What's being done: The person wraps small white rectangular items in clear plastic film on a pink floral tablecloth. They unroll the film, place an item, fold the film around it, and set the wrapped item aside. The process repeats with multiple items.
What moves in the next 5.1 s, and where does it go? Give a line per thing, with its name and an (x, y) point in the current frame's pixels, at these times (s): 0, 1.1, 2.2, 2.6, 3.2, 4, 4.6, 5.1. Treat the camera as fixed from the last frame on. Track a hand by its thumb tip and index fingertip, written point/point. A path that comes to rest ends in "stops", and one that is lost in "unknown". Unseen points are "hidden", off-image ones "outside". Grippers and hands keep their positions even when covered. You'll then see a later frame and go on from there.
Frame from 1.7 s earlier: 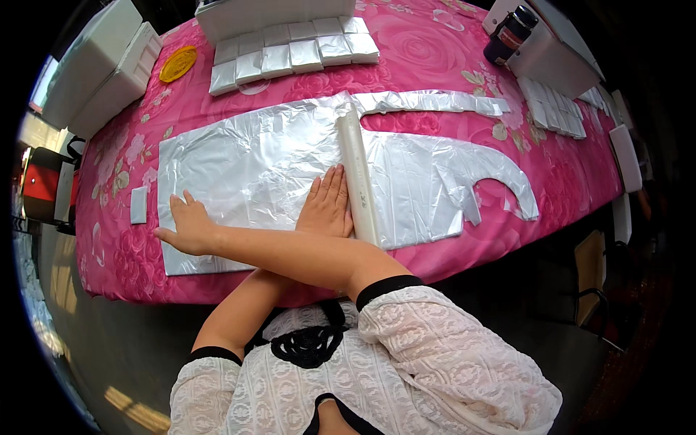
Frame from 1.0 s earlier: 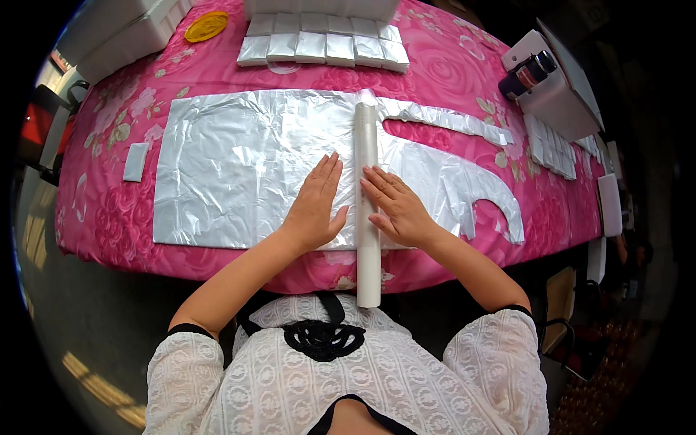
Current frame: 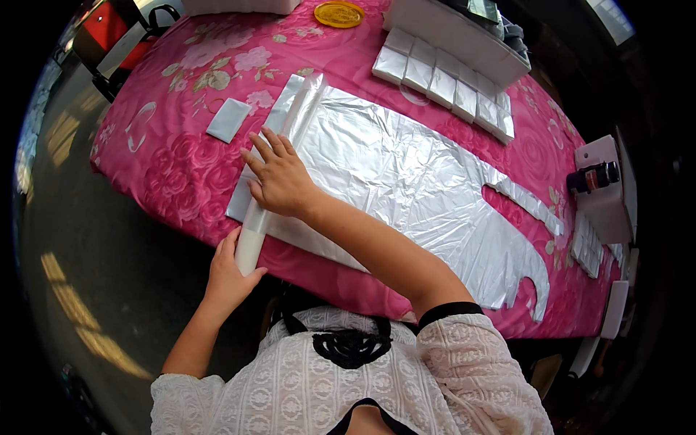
white rolling tube: (277, 174) (419, 215) (363, 266) (343, 275) (401, 242) (429, 228) (426, 253) (442, 161)
translucent plastic apron: (285, 147) (450, 187) (386, 247) (427, 218) (415, 210) (410, 231) stops
left hand: (264, 271)/(237, 228) (380, 307)/(393, 301) (335, 311)/(331, 312) (298, 328)/(302, 316) (370, 245)/(385, 219) (396, 313)/(413, 262) (381, 319)/(413, 279) (368, 304)/(406, 287)
right hand: (249, 182)/(245, 151) (439, 210)/(413, 176) (439, 200)/(434, 208) (488, 189)/(485, 192) (470, 166)/(467, 169) (436, 248)/(441, 220) (436, 265)/(434, 242) (447, 171)/(449, 147)

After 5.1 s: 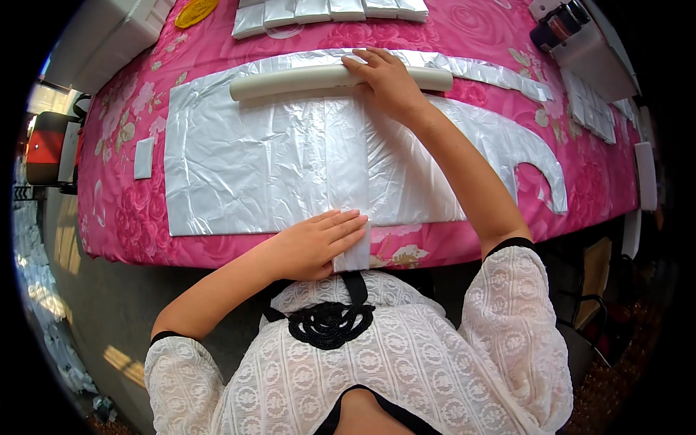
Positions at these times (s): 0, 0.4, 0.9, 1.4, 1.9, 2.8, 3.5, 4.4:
translucent plastic apron: (348, 169) (350, 175) (346, 182) (344, 151) (344, 148) (338, 152) (336, 151) (280, 208)
left hand: (333, 263)/(363, 230) (334, 255)/(353, 239) (332, 213)/(338, 181) (353, 206)/(345, 157) (342, 193)/(342, 149) (329, 187)/(322, 157) (366, 173)/(336, 117) (268, 281)/(277, 276)
right hand: (361, 83)/(345, 58) (375, 225)/(346, 202) (370, 198)/(355, 184) (361, 159)/(365, 168) (365, 174)/(350, 139) (361, 159)/(359, 158) (355, 148)/(361, 153) (248, 229)/(248, 186)

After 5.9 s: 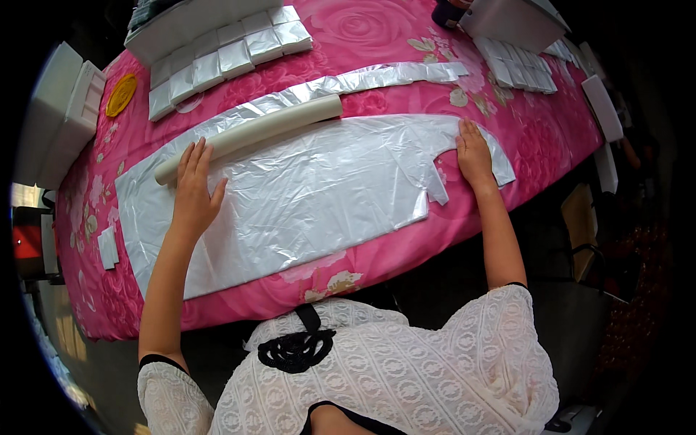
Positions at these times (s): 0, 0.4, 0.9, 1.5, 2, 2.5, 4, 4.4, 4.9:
white rolling tube: (246, 133) (291, 201) (303, 208) (303, 208) (301, 211) (305, 208) stops
translucent plastic apron: (299, 185) (299, 184) (288, 193) (265, 211) (261, 219) (259, 216) (249, 197) (257, 186) (243, 176)
left hand: (219, 181)/(211, 148) (279, 193)/(295, 184) (297, 200)/(304, 184) (271, 237)/(270, 226) (259, 264)/(256, 254) (162, 231)/(162, 230) unknown
right hand: (456, 138)/(460, 121) (466, 140)/(471, 136) (331, 215)/(326, 188) (298, 267)/(279, 237) (299, 278)/(319, 260) (315, 287)/(336, 265) (285, 124)/(297, 133) (406, 46)/(392, 42) (266, 201)/(246, 112)

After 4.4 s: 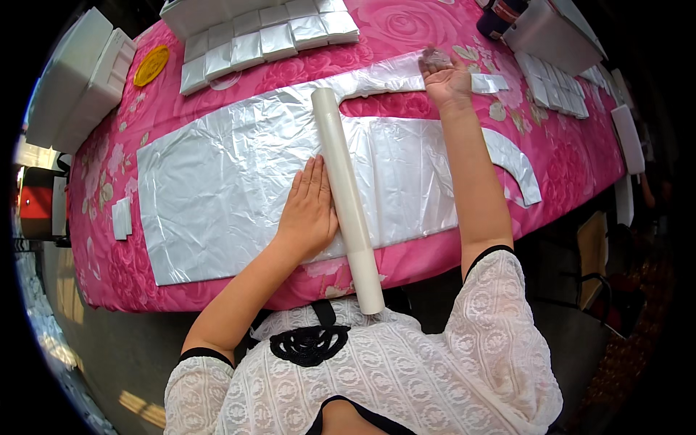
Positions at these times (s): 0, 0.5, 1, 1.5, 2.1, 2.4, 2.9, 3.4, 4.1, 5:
white rolling tube: (346, 196) (346, 196) (346, 196) (295, 210) (206, 227) (179, 235) (163, 236) (189, 199) (220, 150) (221, 192)
translucent plastic apron: (288, 174) (281, 163) (258, 188) (223, 198) (188, 206) (176, 205) (163, 193) (183, 166) (215, 148) (221, 168)
left hand: (333, 206)/(325, 165) (303, 167)/(300, 122) (166, 208)/(167, 202) (125, 234)/(117, 227) (169, 285)/(154, 269) (210, 304)/(183, 288) (187, 329)/(214, 294) (245, 289)/(246, 266) (255, 280)/(242, 263) (248, 303)/(263, 277)
right hand: (452, 52)/(438, 46) (303, 192)/(291, 97) (342, 218)/(341, 137) (280, 278)/(260, 234) (224, 249)/(199, 221) (161, 248)/(151, 234) (146, 212)/(158, 186) (161, 197)/(176, 173) (234, 229)/(237, 219) (250, 252)/(244, 230)

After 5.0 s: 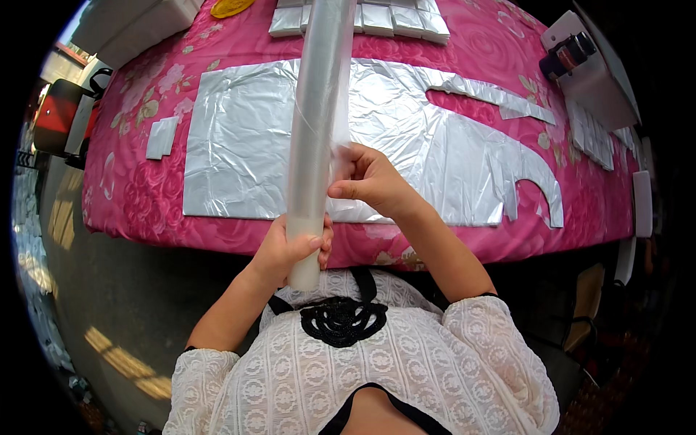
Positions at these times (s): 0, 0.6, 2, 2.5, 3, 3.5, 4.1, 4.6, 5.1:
white rolling tube: (319, 125) (330, 162) (312, 216) (307, 237) (340, 182) (354, 149) (410, 103) (361, 103) (358, 88)
translucent plastic apron: (325, 103) (341, 124) (331, 188) (400, 139) (355, 152) (351, 167) (353, 164) (352, 172) (353, 172)
left hand: (318, 242)/(329, 223) (274, 220)/(327, 242) (287, 263)/(295, 272) (260, 305)/(270, 292) (307, 193)/(314, 163) (354, 252)/(359, 193) (343, 257)/(360, 198) (351, 268)/(371, 223) (334, 252)/(356, 233)
right hand: (331, 192)/(324, 171) (319, 234)/(305, 211) (364, 124)/(368, 132) (453, 86)/(454, 89) (398, 84)/(398, 87) (386, 103)/(389, 89) (446, 147)/(447, 121) (378, 113)/(366, 89) (376, 200)/(346, 181)

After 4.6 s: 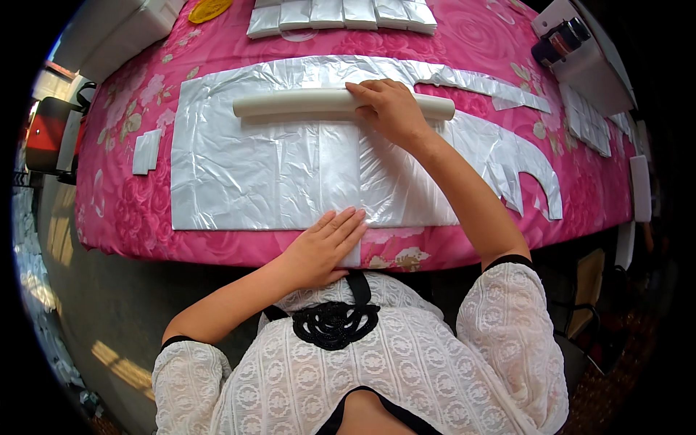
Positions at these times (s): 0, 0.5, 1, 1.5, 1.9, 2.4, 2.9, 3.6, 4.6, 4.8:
white rolling tube: (344, 102) (339, 87) stops
translucent plastic apron: (339, 174) (340, 175) (341, 179) (340, 152) (339, 151) (340, 155) (341, 172) (337, 153) (309, 153) (294, 224)
left hand: (345, 273)/(362, 226) (326, 258)/(347, 238) (323, 205)/(332, 176) (345, 208)/(338, 162) (341, 200)/(334, 156) (321, 185)/(337, 165) (328, 217)/(341, 193) (321, 165)/(306, 137) (348, 188)/(321, 136) (301, 233)/(302, 212)
right hand: (363, 111)/(349, 87) (366, 203)/(333, 185) (361, 191)/(349, 179) (353, 159)/(358, 170) (351, 173)/(343, 142) (366, 172)/(345, 158) (366, 197)/(346, 185) (350, 153)/(361, 167) (356, 167)/(358, 135) (310, 172)/(307, 130)

